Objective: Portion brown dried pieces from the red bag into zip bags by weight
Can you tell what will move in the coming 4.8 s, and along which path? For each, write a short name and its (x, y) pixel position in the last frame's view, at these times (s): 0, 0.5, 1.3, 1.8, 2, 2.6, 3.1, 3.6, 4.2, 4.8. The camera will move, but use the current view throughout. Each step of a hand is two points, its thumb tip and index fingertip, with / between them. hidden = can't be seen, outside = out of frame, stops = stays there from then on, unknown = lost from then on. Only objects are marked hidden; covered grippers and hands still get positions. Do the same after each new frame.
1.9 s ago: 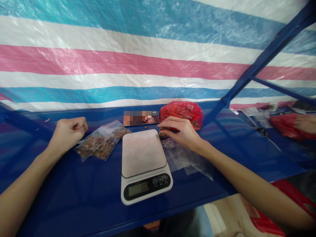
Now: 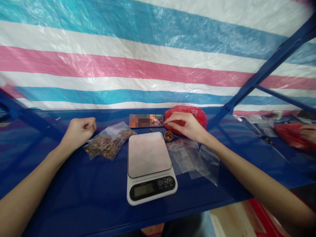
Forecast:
small clear plastic cup: (169, 136) (169, 136) (169, 136) (169, 136) (169, 136) (169, 136) (169, 136) (158, 140) (152, 145) (152, 145)
right hand: (168, 123)/(164, 125) (151, 126)/(151, 131) (172, 133)/(170, 132) (174, 140)/(170, 127) (186, 166)/(178, 169) (186, 166)/(179, 166) (169, 141)/(168, 117) (158, 145)/(157, 117) (163, 153)/(160, 125) (182, 152)/(174, 138)

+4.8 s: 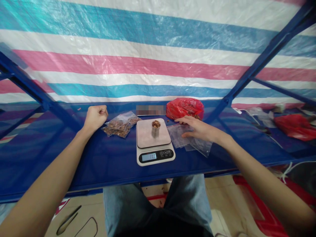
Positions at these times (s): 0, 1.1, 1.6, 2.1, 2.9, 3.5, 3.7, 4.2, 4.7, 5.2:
right hand: (181, 134)/(174, 123) (162, 121)/(160, 118) (154, 126)/(152, 126) (157, 120)/(153, 126) (188, 107)/(187, 108) (161, 116)/(158, 115) (156, 125)/(153, 121) (172, 101)/(167, 98) (179, 100)/(177, 91) (157, 121)/(154, 120)

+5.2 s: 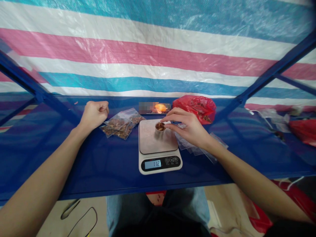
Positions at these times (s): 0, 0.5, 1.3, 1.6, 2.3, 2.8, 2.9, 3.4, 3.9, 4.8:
right hand: (165, 125)/(160, 123) (160, 127)/(156, 128) (163, 121)/(163, 124) (193, 104)/(195, 103) (199, 102)/(195, 99) (198, 103)/(193, 102) (197, 104)/(191, 102) (194, 105)/(187, 103) (170, 121)/(163, 120) (180, 121)/(176, 120)

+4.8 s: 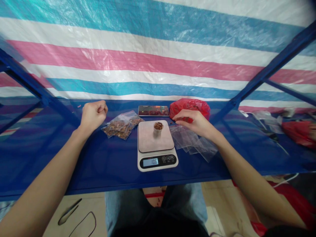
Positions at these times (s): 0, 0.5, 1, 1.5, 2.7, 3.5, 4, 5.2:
small clear plastic cup: (158, 128) (158, 128) (158, 128) (158, 128) (158, 128) (158, 128) (149, 117) (180, 116)
clear zip bag: (178, 136) (178, 136) (180, 137) (179, 133) (153, 112) (137, 121) (138, 121) (131, 117)
left hand: (103, 114)/(98, 114) (108, 111)/(113, 109) (120, 108)/(128, 107) (133, 96)/(137, 95) (152, 104)/(161, 101) (141, 117)/(143, 116) (140, 120)/(143, 116) (134, 102)/(136, 103)
right hand: (175, 122)/(173, 121) (178, 129)/(174, 123) (178, 127)/(177, 128) (183, 129)/(183, 130) (153, 118)/(142, 113) (155, 136)/(157, 127) (147, 122)/(149, 115) (178, 117)/(182, 115)

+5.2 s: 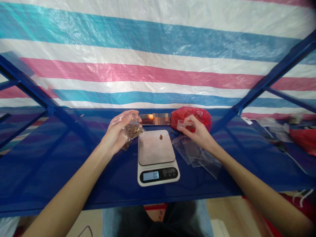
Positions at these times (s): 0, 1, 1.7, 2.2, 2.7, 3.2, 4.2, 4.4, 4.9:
small clear plastic cup: (181, 126) hidden hidden hidden hidden hidden hidden (181, 134) (181, 134)
clear zip bag: (131, 130) (158, 137) (162, 142) (161, 134) (120, 130) (121, 134) stops
left hand: (134, 115)/(137, 115) (162, 121)/(157, 125) (165, 126)/(162, 130) (157, 117)/(152, 121) (125, 119)/(120, 117) (122, 121)/(122, 120) (118, 118)/(121, 120) (115, 115)/(118, 119) (113, 116)/(115, 119)
right hand: (179, 127)/(183, 125) (163, 124)/(162, 131) (164, 125)/(164, 133) (168, 121)/(168, 128) (169, 129)/(169, 131) (164, 132)/(162, 135) (174, 130)/(170, 132) (176, 126)/(173, 127) (199, 116)/(195, 117)

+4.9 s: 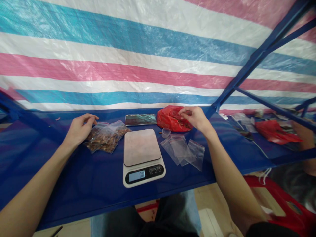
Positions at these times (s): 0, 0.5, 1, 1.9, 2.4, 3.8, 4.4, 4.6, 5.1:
red plastic bag of dried pieces: (174, 118) (174, 118) (174, 118) (175, 118) (176, 111) (177, 118) stops
left hand: (95, 118)/(98, 121) (103, 123)/(106, 124) (102, 121)/(104, 122) (106, 122)/(108, 124) (101, 121)/(104, 123) (96, 121)/(99, 123) (94, 120)/(98, 120) (93, 120)/(97, 120) (96, 120)/(100, 122)
right hand: (182, 114)/(179, 115) (158, 133)/(158, 133) (172, 113)/(169, 115) (184, 124)/(192, 127) (191, 101)/(193, 111) (160, 106)/(158, 108) (177, 121)/(171, 123) (175, 121)/(167, 120) (178, 125)/(165, 120)

